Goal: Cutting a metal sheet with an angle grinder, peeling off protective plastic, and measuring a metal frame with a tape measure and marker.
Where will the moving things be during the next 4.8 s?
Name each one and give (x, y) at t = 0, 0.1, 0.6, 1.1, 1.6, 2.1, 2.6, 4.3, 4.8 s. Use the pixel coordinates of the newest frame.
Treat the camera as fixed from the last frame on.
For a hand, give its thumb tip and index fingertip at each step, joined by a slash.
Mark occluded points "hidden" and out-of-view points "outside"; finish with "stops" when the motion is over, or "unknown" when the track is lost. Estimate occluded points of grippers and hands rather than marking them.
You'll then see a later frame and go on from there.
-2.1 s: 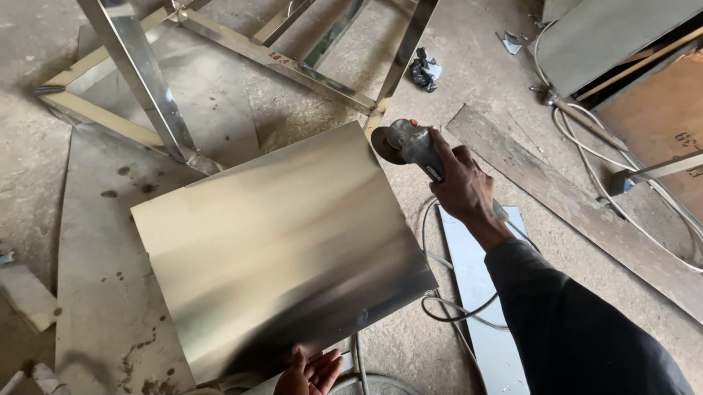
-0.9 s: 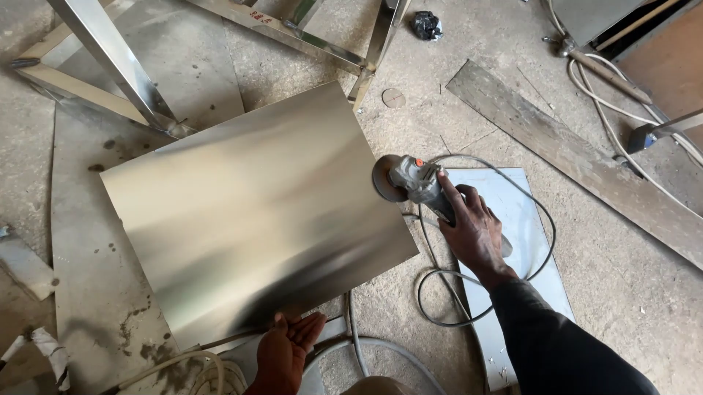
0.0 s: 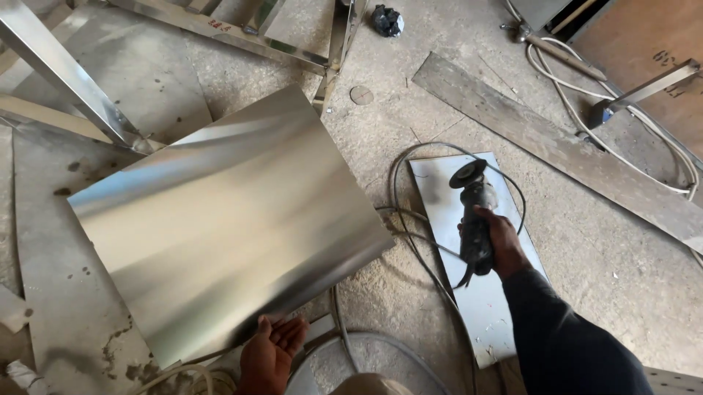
shiny steel sheet: (231, 225) (229, 222) (226, 221) (226, 221) (231, 221) (236, 221) (242, 224) (261, 165) (235, 111)
corded angle grinder: (477, 217) (477, 209) (486, 215) (487, 224) (486, 229) (482, 227) (488, 229) stops
left hand: (262, 318)/(287, 318) (262, 318)/(284, 317) (263, 315)/(285, 318) (266, 313)/(287, 318) (268, 313)/(285, 315) (121, 271)/(112, 274) (126, 276)/(130, 276) (191, 214)/(201, 208) unknown
right hand: (474, 207)/(466, 217) (482, 200)/(464, 208) (499, 224)/(482, 227) (473, 269)/(498, 231) (472, 283)/(501, 238) (456, 278)/(475, 246) (358, 281)/(346, 279) (401, 194)/(408, 177) (379, 161)/(389, 172)

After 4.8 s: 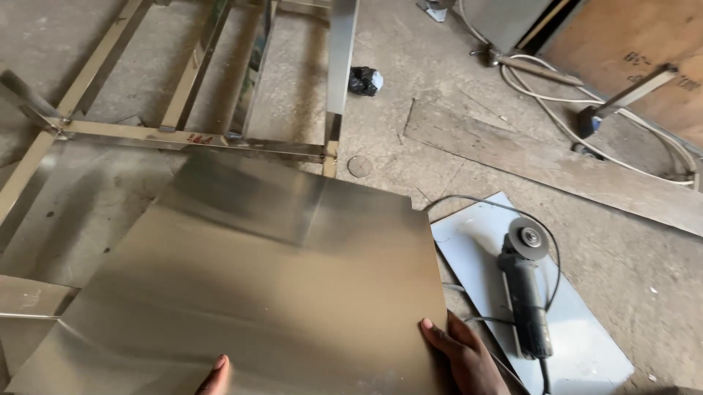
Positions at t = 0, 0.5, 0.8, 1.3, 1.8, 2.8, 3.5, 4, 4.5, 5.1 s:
shiny steel sheet: (258, 285) (197, 237) (182, 190) (187, 208) (199, 216) (198, 214) (189, 214) (189, 216) (194, 215) (187, 214)
right hand: (431, 304)/(440, 307) (376, 257)/(379, 275) (349, 224)/(338, 236) (313, 219)/(314, 232) (287, 233)/(286, 237) (294, 224)/(317, 239) (304, 219)/(325, 235) (296, 227)/(318, 244) stops

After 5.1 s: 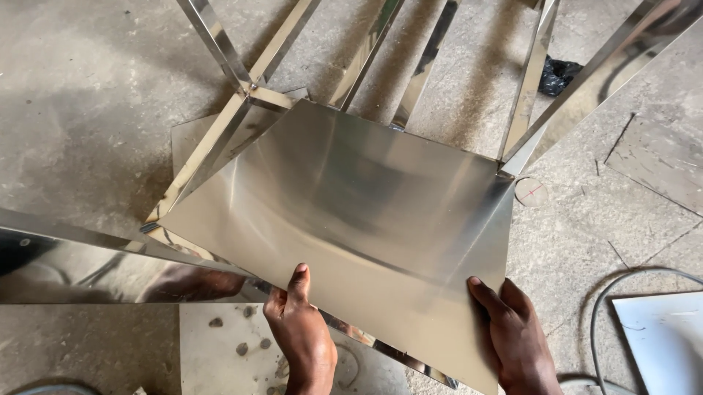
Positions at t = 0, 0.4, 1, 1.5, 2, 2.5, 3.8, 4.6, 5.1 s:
shiny steel sheet: (357, 225) (353, 225) (362, 228) (370, 232) (381, 228) (366, 239) (355, 240) stops
left hand: (299, 266)/(289, 312) (301, 268)/(298, 311) (301, 269)/(302, 307) (304, 268)/(308, 303) (259, 339)/(287, 335) (241, 285)/(232, 282) (245, 257)/(230, 260) (240, 256)/(227, 243) (245, 260)/(229, 247)
right hand: (472, 279)/(494, 309) (473, 280)/(495, 308) (471, 282)/(505, 314) (472, 289)/(481, 295) (477, 293)/(479, 299) (473, 300)/(473, 302) (476, 296)/(480, 307) (474, 298)/(502, 291) (479, 298)/(491, 294)

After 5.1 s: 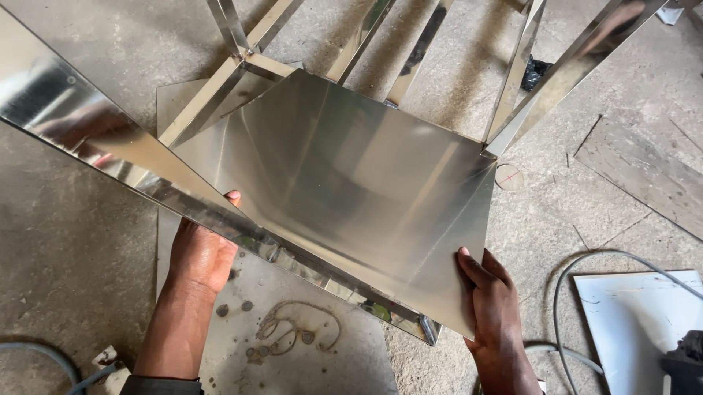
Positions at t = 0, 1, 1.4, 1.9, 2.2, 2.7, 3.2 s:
shiny steel sheet: (346, 192) (348, 190) (344, 189) (327, 119) (341, 129) (347, 128) (340, 133)
left hand: (237, 206)/(220, 194) (234, 205)/(218, 198) (216, 181)/(194, 182) (203, 173)/(204, 169) (243, 178)/(251, 182) (260, 183)/(265, 186) (271, 188)/(271, 188)
right hand: (461, 250)/(471, 252) (459, 252)/(471, 248) (461, 239)/(486, 255) (428, 158)/(430, 152) (429, 162)/(435, 173) (477, 246)/(474, 233) outside

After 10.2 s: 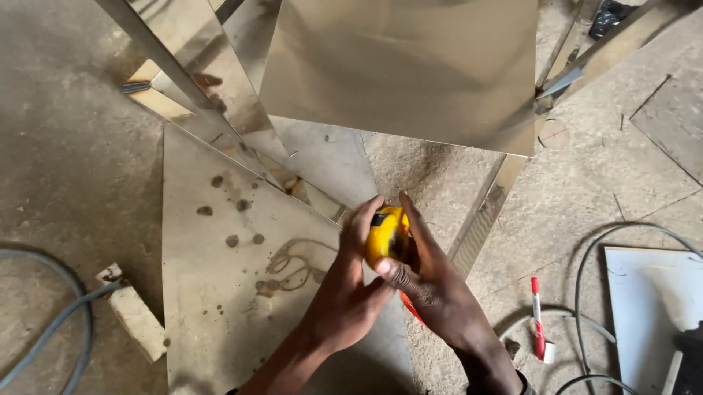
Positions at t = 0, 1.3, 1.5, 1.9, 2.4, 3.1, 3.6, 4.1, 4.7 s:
yellow tape measure: (388, 236) (579, 385) (563, 373) (569, 353) (567, 344) (559, 335) (552, 330) (549, 338) (547, 337)
left hand: (400, 268)/(384, 201) (313, 218)/(313, 214) (259, 195)/(271, 200) (296, 155)/(306, 151) (304, 174)/(316, 177) (301, 176)/(308, 181) stops
right hand: (377, 263)/(402, 194) (526, 342)/(523, 355) (539, 345)/(541, 369) (512, 309)/(511, 339) (515, 304)/(512, 331) (511, 297)/(508, 324) (502, 290)/(504, 312) (500, 294)/(500, 317) (499, 293)/(496, 313)

